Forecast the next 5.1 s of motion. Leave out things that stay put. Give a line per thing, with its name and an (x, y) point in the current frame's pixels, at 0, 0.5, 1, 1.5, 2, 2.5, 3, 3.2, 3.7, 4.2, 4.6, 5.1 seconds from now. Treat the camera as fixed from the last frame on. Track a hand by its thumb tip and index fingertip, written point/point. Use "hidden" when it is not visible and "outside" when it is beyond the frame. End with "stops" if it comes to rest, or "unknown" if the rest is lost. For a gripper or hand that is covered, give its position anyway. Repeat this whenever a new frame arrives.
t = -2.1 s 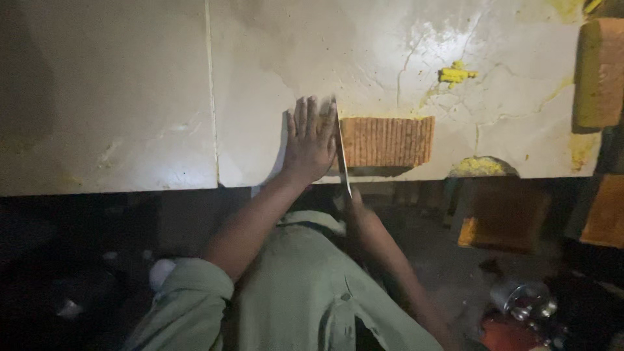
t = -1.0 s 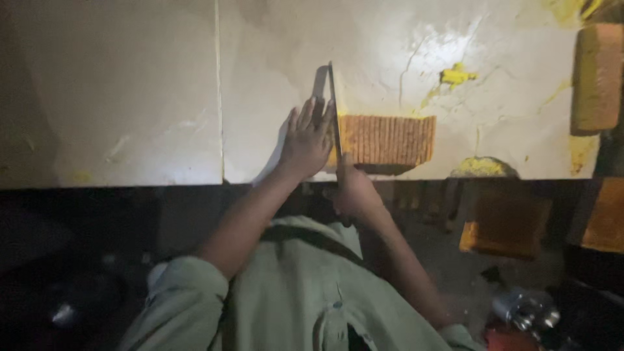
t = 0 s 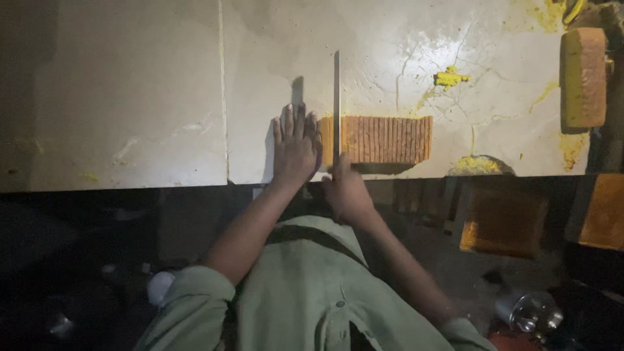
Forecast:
long knife: (336, 112) (377, 147) (436, 112) (380, 75) outside outside (415, 158) (449, 193) (466, 202) (481, 210) (530, 202) (492, 180)
golden-brown cake loaf: (372, 139) (369, 139) (355, 140) (320, 104) (132, 27) outside stops
golden-brown cake loaf: (584, 77) (584, 77) (584, 77) (584, 77) (584, 77) (584, 77) (584, 77) (584, 77) (584, 77) (573, 89) (551, 85) (394, 106)
left hand: (317, 138)/(309, 111) (311, 138)/(310, 115) (309, 172)/(302, 141) (271, 117)/(244, 86) (261, 131)/(238, 116) (256, 114)/(231, 84) (384, 184)/(381, 150) (440, 177)/(449, 148) (527, 41)/(529, 12) (602, 115)/(603, 107) (561, 107)/(592, 60) (374, 133)/(343, 123)
right hand: (327, 177)/(338, 163) (349, 229)/(369, 197) (428, 169)/(436, 159) (371, 131)/(373, 122) (238, 34)/(241, 24) (455, 41)/(452, 41) (436, 212)/(440, 206) (466, 241)/(472, 236) (519, 248)/(521, 245) (521, 247)/(520, 247) (538, 240)/(543, 243) (501, 222)/(505, 217)

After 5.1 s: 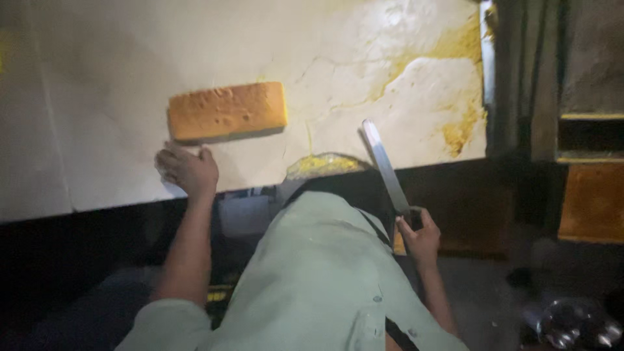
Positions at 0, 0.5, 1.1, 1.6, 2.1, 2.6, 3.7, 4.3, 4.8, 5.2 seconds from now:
long knife: (386, 171) (348, 164) (261, 134) (270, 192) (298, 169) (243, 115) (269, 188) (256, 188) (226, 113) (246, 166)
golden-brown cake loaf: (227, 111) (216, 109) (192, 160) (191, 161) (193, 162) (191, 161) (200, 163) stops
yellow cake end slice: hidden hidden hidden hidden (262, 117) (261, 54) stops
left hand: (205, 142)/(157, 139) (268, 130)/(262, 74) (244, 154)/(234, 123) (246, 156)/(235, 124) (256, 166)/(260, 147) (236, 152)/(229, 126) (240, 158)/(233, 133) (234, 158)/(223, 127) (230, 152)/(218, 122) (231, 156)/(219, 126)
right hand: (397, 219)/(408, 212) (342, 217)/(351, 205) (271, 192)/(279, 178) (272, 247)/(281, 232) (288, 236)/(296, 225) (251, 183)/(262, 160) (272, 237)/(287, 237) (262, 231)/(268, 252) (234, 191)/(248, 162) (251, 223)/(259, 198)

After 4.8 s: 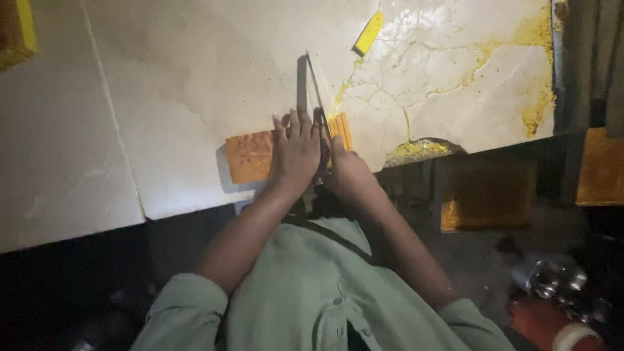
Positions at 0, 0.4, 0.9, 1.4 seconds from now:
long knife: (319, 99) (330, 155) (338, 176) (309, 104)
right hand: (328, 181)/(340, 150) (344, 213)/(348, 187) (355, 238)/(356, 213) (315, 182)/(325, 151)

